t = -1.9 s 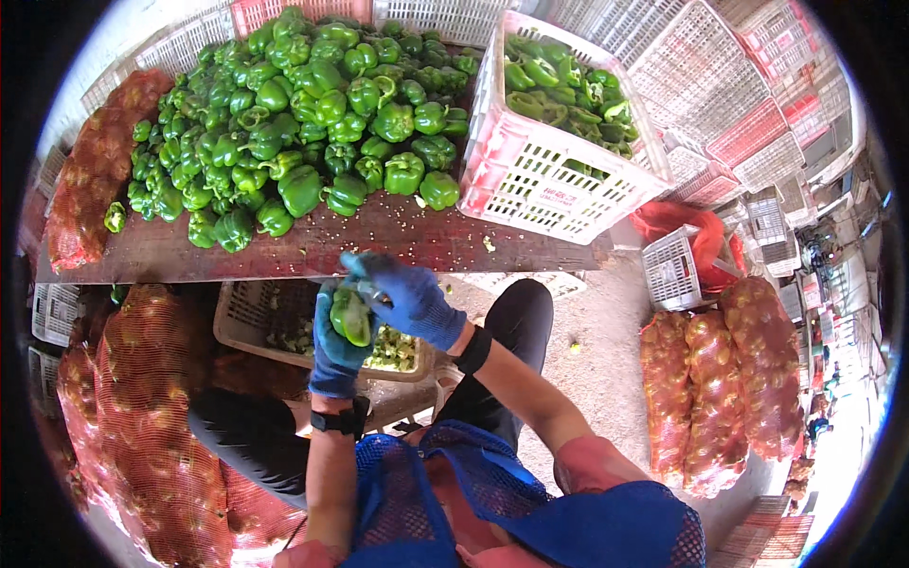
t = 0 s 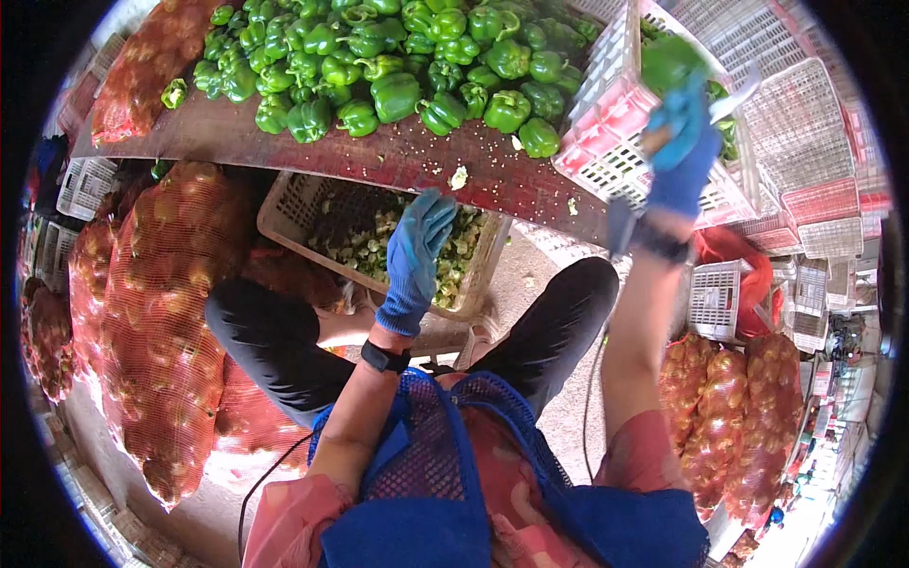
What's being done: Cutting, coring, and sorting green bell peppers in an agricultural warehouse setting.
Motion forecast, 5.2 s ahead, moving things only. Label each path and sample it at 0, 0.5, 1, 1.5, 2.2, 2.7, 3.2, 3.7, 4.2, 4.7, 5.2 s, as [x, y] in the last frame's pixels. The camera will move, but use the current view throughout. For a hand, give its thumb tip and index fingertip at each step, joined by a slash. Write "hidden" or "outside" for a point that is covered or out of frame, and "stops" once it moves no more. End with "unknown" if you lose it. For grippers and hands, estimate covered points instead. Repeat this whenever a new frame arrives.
curved knife: [721, 108] [583, 180] [478, 178] [483, 176] [464, 222] [457, 224] [457, 230] [451, 228] [464, 194] [458, 188] [433, 192]
green bell pepper: [442, 114] [450, 99] [452, 200] [417, 197] [440, 201] [430, 200] [434, 202] [432, 207] [452, 183] [452, 176] [447, 168]
left hand: [416, 210]/[441, 190] [452, 124]/[469, 92] [456, 217]/[430, 167] [407, 204]/[412, 171] [432, 208]/[434, 190] [444, 227]/[417, 184] [445, 220]/[422, 188] [430, 218]/[422, 196] [438, 185]/[435, 161] [434, 180]/[434, 159] [434, 168]/[435, 157]
right hand: [699, 98]/[678, 93] [558, 198]/[568, 177] [472, 214]/[473, 199] [462, 209]/[455, 196] [462, 249]/[485, 192] [456, 246]/[480, 192] [456, 252]/[476, 198] [448, 252]/[472, 201] [463, 215]/[468, 205] [457, 212]/[459, 212] [442, 203]/[444, 206]

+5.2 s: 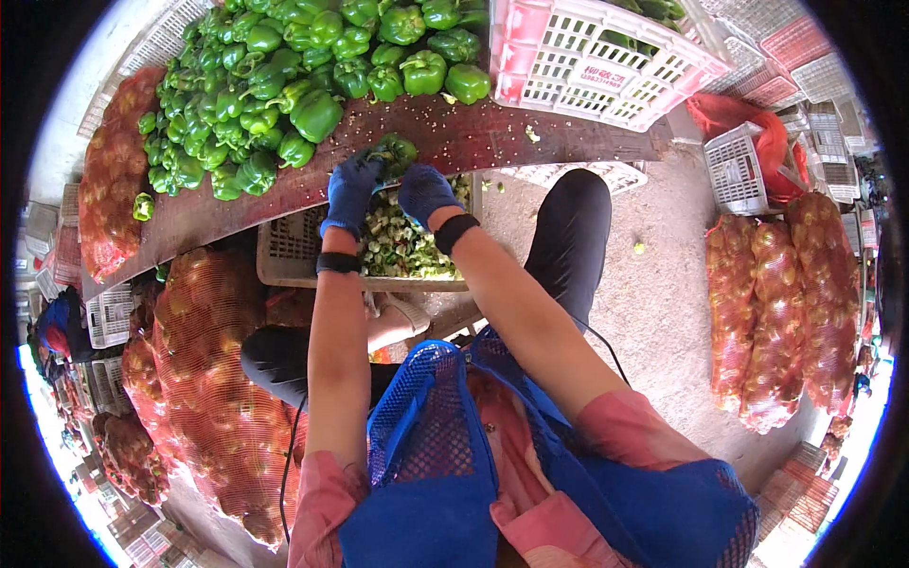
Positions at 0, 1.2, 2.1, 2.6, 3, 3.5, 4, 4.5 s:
curved knife: [391, 183] [396, 161] [416, 154] [419, 137] [416, 178] [425, 177] [433, 169] [441, 212]
green bell pepper: [392, 156] [380, 142] [371, 160] [371, 177] [384, 209] [395, 219] [389, 212] [374, 231]
left hand: [378, 162]/[377, 151] [364, 150]/[362, 133] [361, 151]/[367, 150] [380, 195]/[358, 163] [346, 202]/[368, 177] [369, 230]/[400, 183] [370, 228]/[377, 186] [351, 236]/[370, 199]
right hand: [403, 189]/[407, 190] [400, 178]/[403, 177] [414, 179]/[418, 193] [399, 175]/[397, 181] [401, 220]/[394, 209] [416, 230]/[412, 225] [409, 235]/[409, 209] [406, 261]/[420, 212]

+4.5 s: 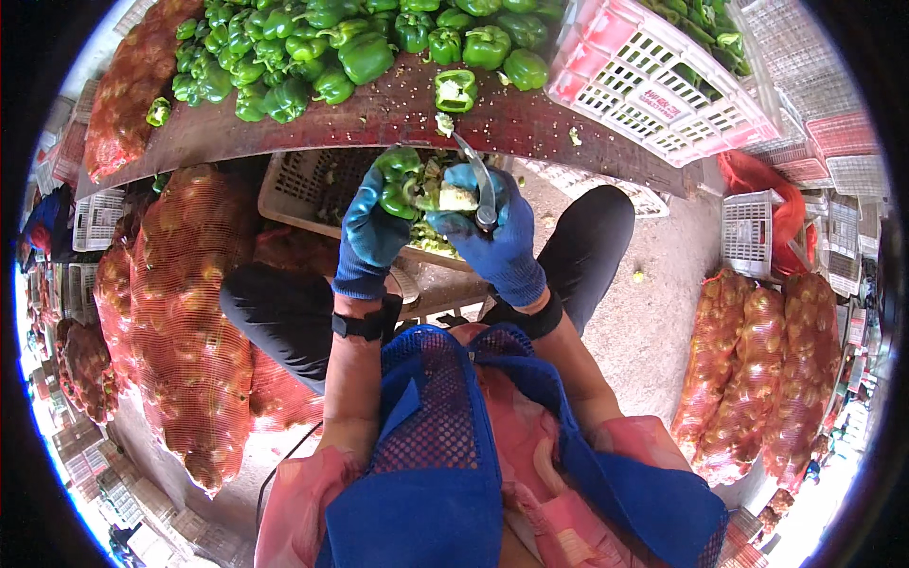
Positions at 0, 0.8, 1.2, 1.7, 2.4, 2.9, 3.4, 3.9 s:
curved knife: [481, 182] outside [560, 4] [441, 102] [418, 166] [422, 158] outside [520, 35]
green bell pepper: [403, 183] outside hidden hidden hidden hidden hidden hidden
green pepper half: [454, 91] [454, 91] [448, 90] [464, 103] [400, 193] [372, 195] outside hidden
left hand: [377, 181]/[405, 151] [386, 181]/[406, 161] [381, 200]/[391, 177] [389, 191]/[397, 174] [414, 179]/[400, 146] [342, 173]/[360, 148] [372, 171]/[398, 146] [467, 148]/[471, 125]
right hand: [431, 221]/[460, 176] outside [429, 85]/[446, 87] [450, 117]/[463, 105] [407, 212]/[404, 188] [408, 199]/[416, 156] outside [516, 57]/[539, 25]

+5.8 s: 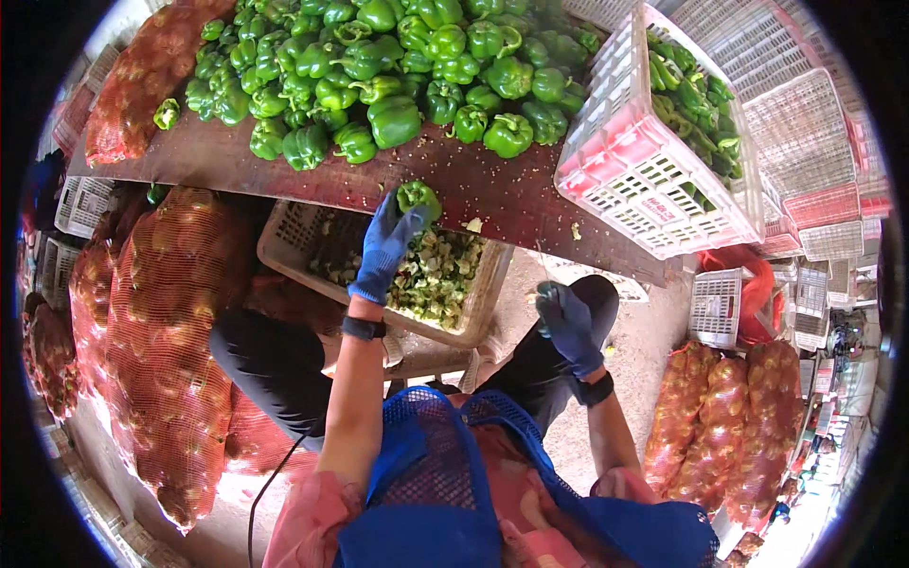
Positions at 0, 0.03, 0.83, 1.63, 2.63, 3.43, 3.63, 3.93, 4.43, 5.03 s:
curved knife: [541, 295] [538, 288] [444, 209] [438, 208] [441, 232] [427, 213] [465, 222] [444, 238] [445, 240] [452, 244]
green bell pepper: [418, 202] [412, 202] [425, 202] [424, 202] [413, 207] [431, 223] [450, 237] [425, 278] [418, 284] [394, 277]
left hand: [416, 219]/[402, 193] [412, 219]/[399, 194] [422, 207]/[412, 193] [419, 208]/[410, 193] [396, 208]/[396, 197] [412, 236]/[411, 213] [421, 239]/[428, 218] [413, 239]/[441, 222] [409, 240]/[421, 219] [366, 241]/[384, 224]
right hand: [536, 307]/[539, 290] [531, 303]/[532, 289] [441, 237]/[446, 246] [437, 234]/[442, 237] [432, 251]/[427, 263] [420, 244]/[430, 231] [443, 250]/[443, 240] [437, 285]/[437, 283] [425, 287]/[426, 271] [441, 280]/[479, 225]

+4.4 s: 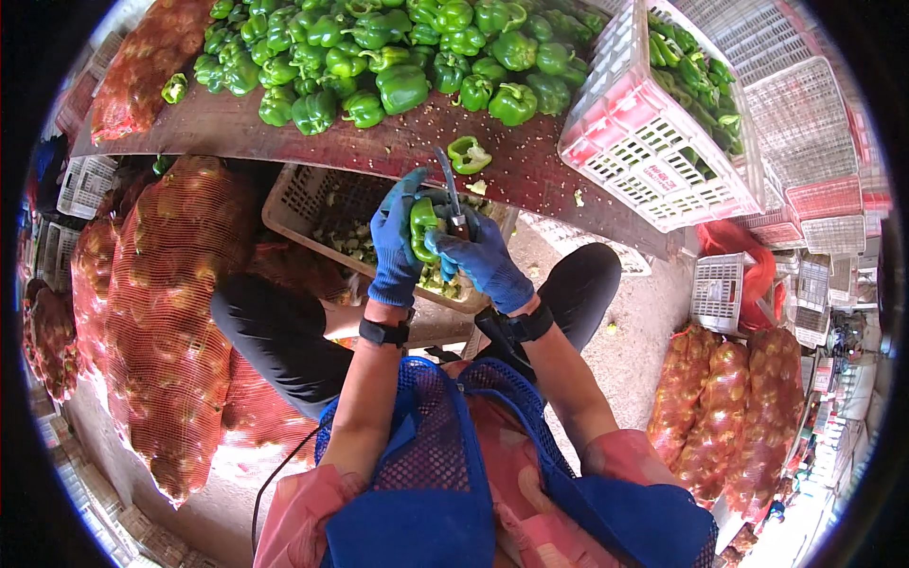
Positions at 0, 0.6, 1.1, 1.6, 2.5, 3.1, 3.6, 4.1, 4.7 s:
curved knife: [452, 192] [458, 196] [726, 29] [531, 146] [441, 203] [469, 191] [725, 42] [548, 139] [438, 176]
green bell pepper: [425, 229] [399, 226] [678, 19] hidden hidden hidden hidden hidden hidden
green pepper half: [469, 155] [469, 155] [469, 155] [484, 149] [413, 243] [386, 228] [662, 27] hidden hidden
green bell pepper: [362, 109] [362, 109] [362, 109] [362, 109] [362, 109] [362, 109] [362, 109] [359, 107] [393, 178]
left hand: [417, 191]/[428, 173] [373, 195]/[392, 180] [423, 190]/[427, 174] [469, 170]/[470, 148] [419, 194]/[442, 171] [364, 196]/[397, 171] [362, 150]/[356, 131] [370, 130]/[352, 112] [355, 173]/[388, 162]
right hand: [430, 237]/[432, 223] [446, 232]/[485, 178] [669, 19]/[694, 22] [509, 169]/[517, 145] [425, 261]/[426, 244] [448, 230]/[458, 204] [671, 51]/[680, 48] [526, 158]/[530, 136] [426, 210]/[432, 177]

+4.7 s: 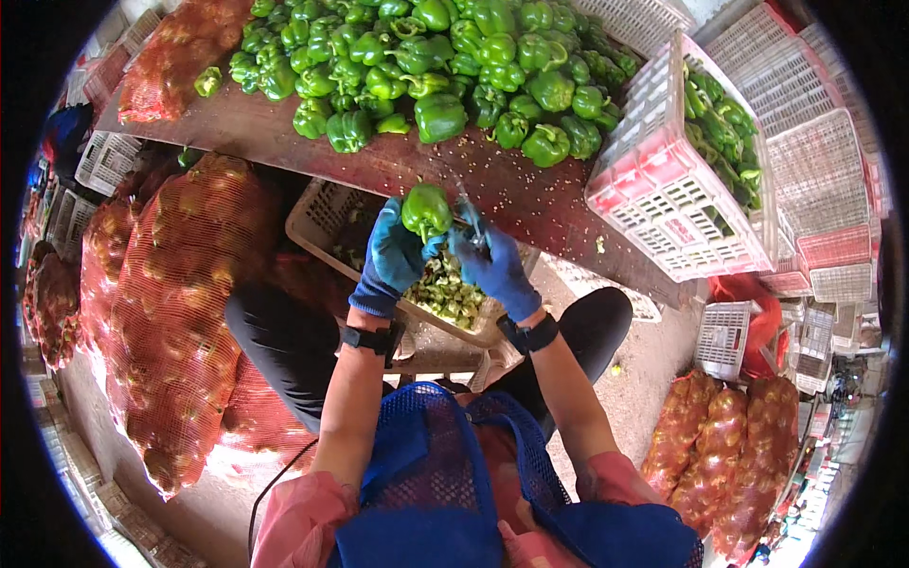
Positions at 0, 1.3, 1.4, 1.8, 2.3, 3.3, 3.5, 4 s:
curved knife: [469, 213] [466, 248] [466, 248] [461, 244] [461, 251] [468, 254] [480, 236] hidden
green bell pepper: [426, 210] [454, 233] [456, 232] [454, 238] [456, 236] [451, 237] [457, 230] [474, 236]
left hand: [389, 202]/[422, 193] [422, 223]/[455, 215] [424, 226]/[455, 216] [433, 231]/[449, 220] [420, 230]/[445, 217] [414, 234]/[440, 221] [436, 210]/[469, 210] [468, 230]/[484, 221]
right hand: [454, 245]/[462, 212] [467, 274]/[477, 238] [465, 271]/[476, 244] [458, 271]/[471, 249] [461, 276]/[484, 230] [468, 269]/[474, 235] [492, 253]/[497, 207] [513, 227]/[498, 190]

